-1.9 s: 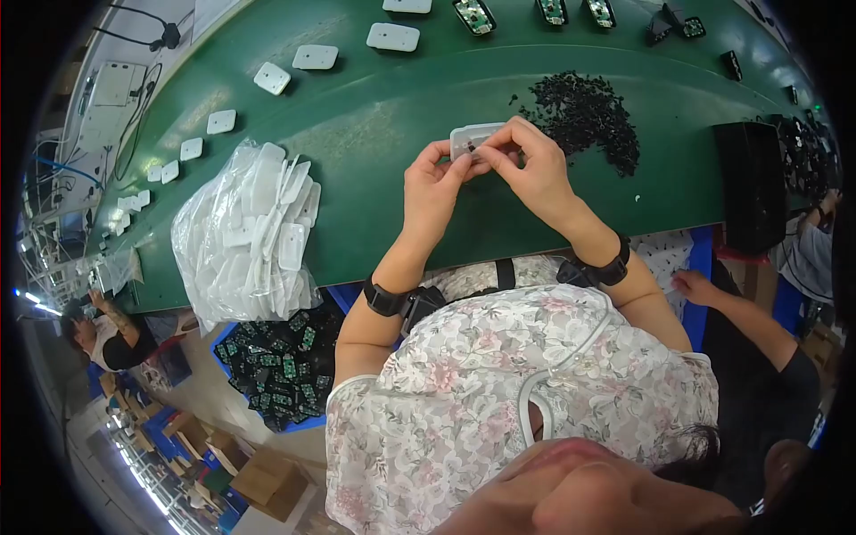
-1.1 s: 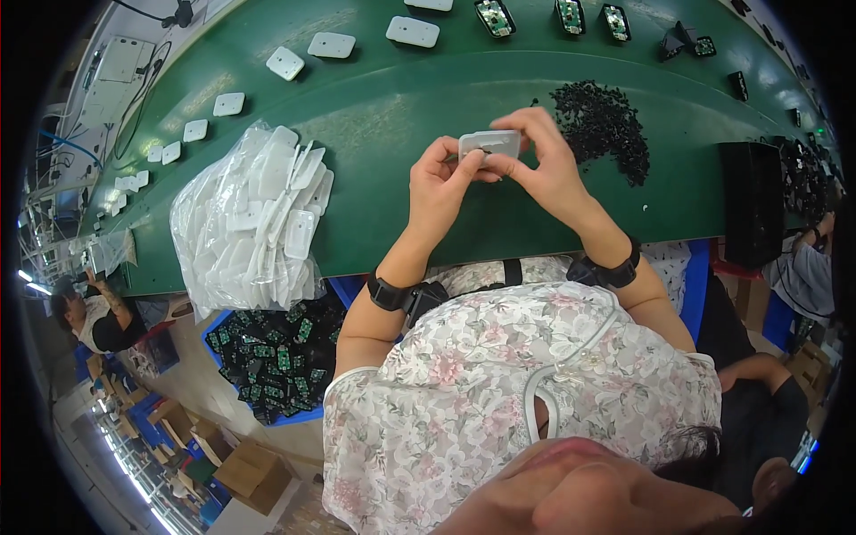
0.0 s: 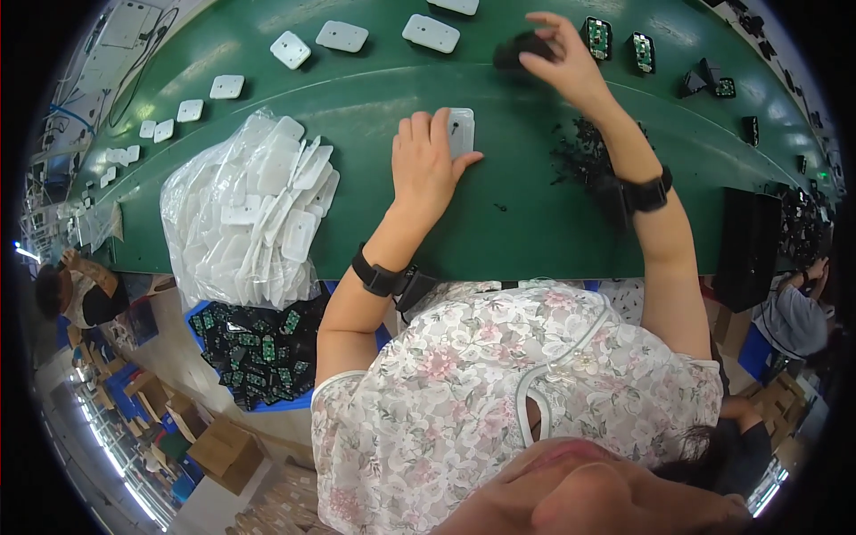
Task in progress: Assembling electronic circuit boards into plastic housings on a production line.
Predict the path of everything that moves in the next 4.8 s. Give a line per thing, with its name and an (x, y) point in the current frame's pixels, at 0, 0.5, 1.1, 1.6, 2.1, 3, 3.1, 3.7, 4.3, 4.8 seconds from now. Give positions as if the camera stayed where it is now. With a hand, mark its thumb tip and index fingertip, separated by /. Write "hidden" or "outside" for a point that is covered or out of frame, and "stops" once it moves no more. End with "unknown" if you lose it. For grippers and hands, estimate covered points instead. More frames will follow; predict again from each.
translucent white plastic cover: (457, 132) (477, 146) (485, 123) (493, 102) (534, 34) (496, 29) stops
black housing with circuit board: (523, 53) (484, 127) (483, 145) (484, 78) (520, 32) (493, 44) stops
translucent white plastic cover: hidden hidden hidden hidden hidden (393, 151) (412, 152) (510, 145) (500, 142) (496, 153)
small black plastic button: hidden hidden hidden hidden hidden hidden hidden (512, 148) (494, 152) (492, 163)
left hand: (460, 143)/(448, 114) (442, 149)/(458, 113) (458, 161)/(476, 127) (486, 119)/(487, 108) (289, 164)/(281, 153) (391, 156)/(377, 132) (407, 157)/(394, 133) (504, 153)/(511, 141) (489, 163)/(491, 147) (487, 165)/(485, 162)
right hand: (523, 54)/(525, 30) (507, 135)/(495, 104) (504, 150)/(488, 118) (508, 94)/(496, 61) (530, 22)/(519, 12) (552, 123)/(546, 117) (551, 123)/(546, 115) (521, 150)/(523, 149) (508, 158)/(512, 155) (506, 167)/(514, 158)

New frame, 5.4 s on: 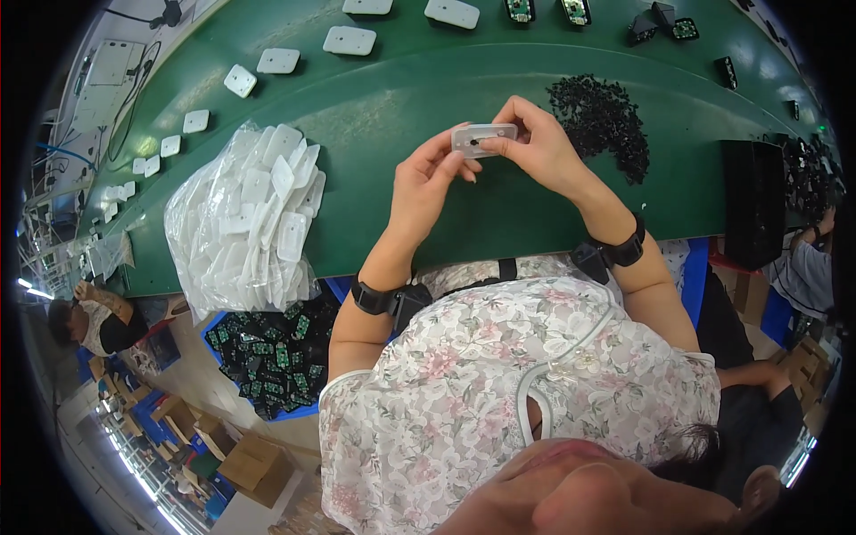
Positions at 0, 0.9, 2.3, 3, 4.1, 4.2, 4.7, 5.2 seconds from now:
translucent white plastic cover: (484, 138) (468, 119) hidden (467, 111) (474, 122) (475, 122) (487, 35) (495, 7)
black housing with circuit board: (520, 8) (504, 81) (459, 116) (457, 86) (462, 90) (463, 91) (474, 34) (494, 21)
small black plastic button: (475, 142) (469, 118) hidden hidden hidden hidden hidden hidden
left hand: (462, 147)/(468, 145) (450, 136)/(451, 102) (446, 142)/(435, 106) (463, 123)/(448, 93) (466, 129)/(454, 103) (469, 129)/(456, 102) (466, 123)/(442, 95) (298, 176)/(276, 169)
right hand: (484, 143)/(498, 133) (525, 86)/(515, 54) (476, 117)/(466, 88) (474, 99)/(460, 74) (475, 113)/(467, 83) (475, 114)/(468, 80) (494, 27)/(485, 14) outside

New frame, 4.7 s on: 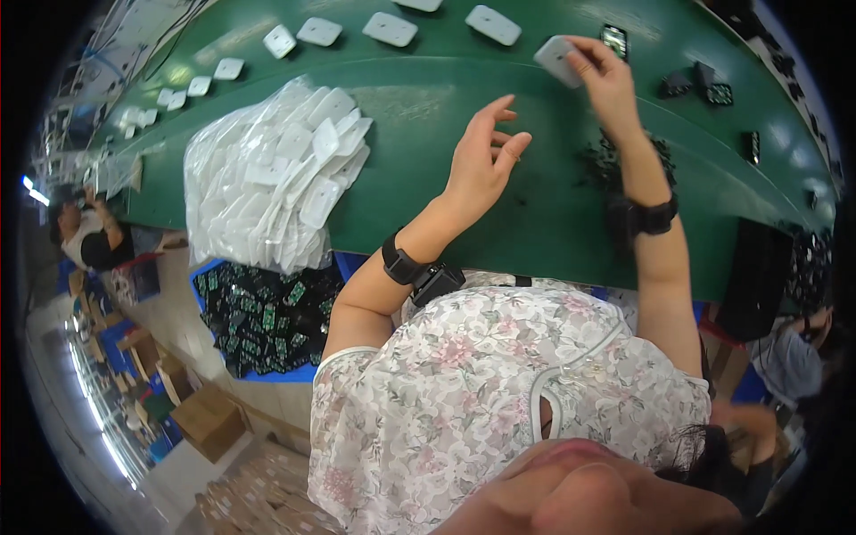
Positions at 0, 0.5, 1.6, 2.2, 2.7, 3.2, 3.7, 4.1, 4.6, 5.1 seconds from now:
translucent white plastic cover: (560, 60) (570, 36) (533, 30) stops
black housing with circuit board: (548, 56) (563, 48) (528, 45) stops
translucent white plastic cover: hidden hidden (405, 116) (532, 159) (551, 150) (538, 154) (539, 139) (533, 136) (540, 152) (509, 125)
small black plastic button: hidden hidden hidden hidden (582, 148) (540, 147) (533, 147) (529, 146) (529, 155) (502, 121)
left hand: (523, 135)/(506, 103) (344, 139)/(324, 126) (404, 131)/(408, 90) (514, 152)/(529, 142) (544, 155)/(549, 140) (531, 151)/(540, 140) (526, 155)/(529, 145) (525, 152)/(522, 149) (520, 156)/(526, 151) (480, 109)/(492, 99)
right hand: (569, 55)/(563, 41) (569, 25)/(568, 19) (650, 179)/(667, 174) (642, 162)/(652, 161) (592, 144)/(589, 139) (551, 149)/(555, 144) (545, 152)/(552, 150) (536, 151)/(543, 147) (534, 160)/(556, 153) (534, 109)/(549, 90)

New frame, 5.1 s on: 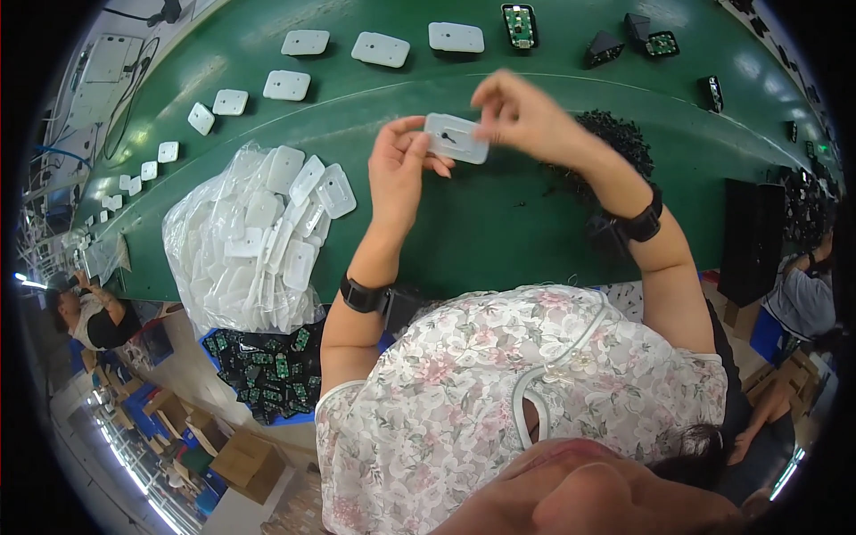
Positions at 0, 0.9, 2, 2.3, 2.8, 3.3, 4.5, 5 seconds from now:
translucent white plastic cover: (456, 138) (468, 135) (486, 107) (518, 37) (495, 18) stops
black housing with circuit board: (519, 25) (498, 101) (481, 78) (504, 23) (485, 32) stops
translucent white plastic cover: (336, 191) (336, 191) (336, 191) (336, 191) (342, 180) (377, 183) (451, 183) (448, 199)
small black plastic button: (448, 136) (474, 135) hidden hidden hidden hidden hidden hidden
left hand: (422, 131)/(432, 116) (438, 148)/(446, 113) (475, 121)/(472, 108) (447, 150)/(427, 127) (354, 200)/(320, 189) (388, 186)/(372, 157) (468, 161)/(468, 144) (471, 159)/(465, 154)
right hand: (476, 116)/(489, 91) (520, 114)/(508, 83) (496, 101)/(486, 66) (520, 27)/(507, 8) (508, 6)/outside (522, 189)/(517, 175) (596, 103)/(595, 96) (486, 140)/(479, 134)

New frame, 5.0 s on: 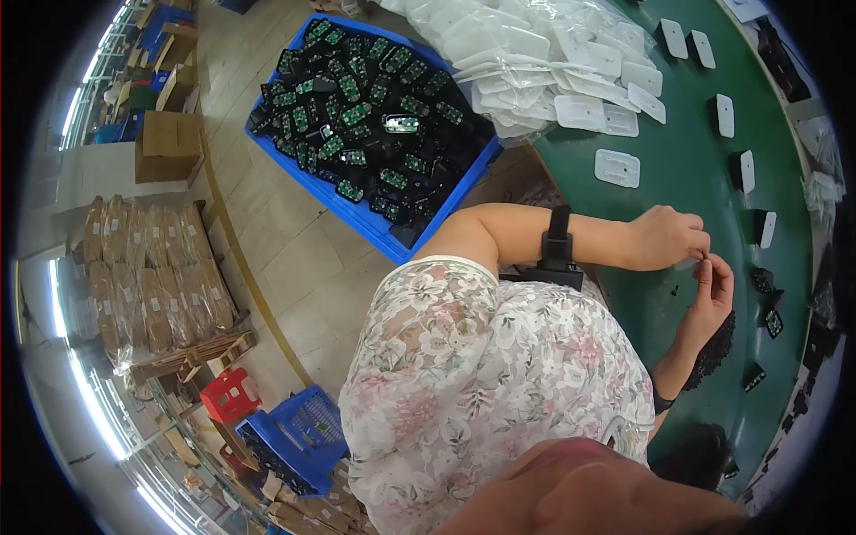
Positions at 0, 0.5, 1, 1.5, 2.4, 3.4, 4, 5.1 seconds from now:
translucent white plastic cover: (687, 259) (675, 265) (696, 253) (698, 257) (694, 230) hidden hidden (731, 249)
black housing with circuit board: (762, 280) (762, 280) (762, 280) (762, 280) (757, 276) (699, 243) (701, 250) (740, 233)
small black plastic button: (705, 254) (689, 250) (682, 247) (683, 252) (690, 219) hidden hidden hidden
left hand: (695, 256)/(698, 251) (678, 245)/(682, 243) (675, 245)/(679, 245) (682, 246)/(679, 247) (704, 213)/(706, 201) (672, 217)/(701, 233) (671, 216)/(703, 236) (711, 247)/(710, 231)
right hand: (706, 262)/(706, 254) (694, 262)/(700, 255) (687, 259)/(689, 267) (688, 265)/(703, 269) (755, 287)/(768, 260) (688, 261)/(703, 245) (694, 266)/(709, 249) (735, 260)/(742, 246)

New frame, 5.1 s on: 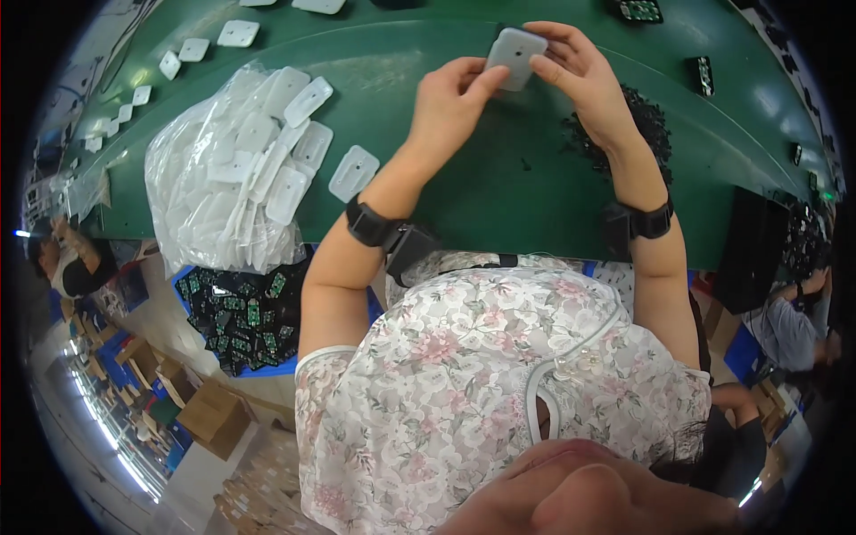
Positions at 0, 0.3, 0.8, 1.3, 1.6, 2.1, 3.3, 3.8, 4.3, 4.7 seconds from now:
translucent white plastic cover: (515, 58) (575, 18) (587, 11) outside stops
black housing with circuit board: (504, 32) (559, 1) (577, 18) (561, 6) stops
translucent white plastic cover: hidden hidden (320, 91) (400, 97) (499, 131) (523, 120) (517, 100) (500, 104) (489, 116) (454, 107)
small black plastic button: hidden hidden hidden hidden hidden (532, 111) hidden hidden hidden (448, 100)
left hand: (507, 78)/(495, 65) (449, 82)/(448, 64) (318, 99)/(326, 63) (390, 87)/(388, 69) (493, 124)/(500, 119) (523, 117)/(525, 110) (498, 118)/(493, 116) (488, 112)/(486, 111) (476, 121)/(476, 122) (431, 79)/(435, 78)
right hand: (536, 56)/(529, 32) (583, 10)/outside (601, 8)/outside (566, 123)/(565, 115) (572, 113)/(570, 103) (546, 110)/(542, 103) (521, 114)/(525, 117) (504, 125)/(519, 124) (491, 136)/(506, 125) (570, 60)/(587, 44)

